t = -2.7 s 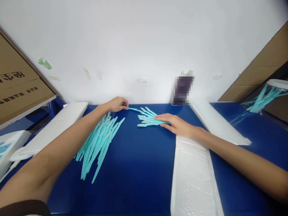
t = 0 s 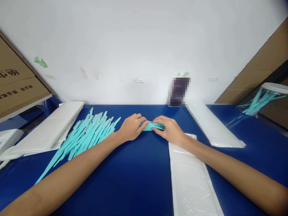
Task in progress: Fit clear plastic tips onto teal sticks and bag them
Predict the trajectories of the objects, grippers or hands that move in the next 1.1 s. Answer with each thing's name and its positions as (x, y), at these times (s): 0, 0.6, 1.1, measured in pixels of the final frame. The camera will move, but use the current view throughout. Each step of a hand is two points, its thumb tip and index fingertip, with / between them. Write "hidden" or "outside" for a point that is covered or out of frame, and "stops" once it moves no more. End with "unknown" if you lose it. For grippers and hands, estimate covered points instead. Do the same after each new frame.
small bunch of teal sticks: (152, 126) (148, 126) (145, 127)
left hand: (149, 122)/(147, 123) (141, 113)/(146, 120) (140, 109)/(139, 118)

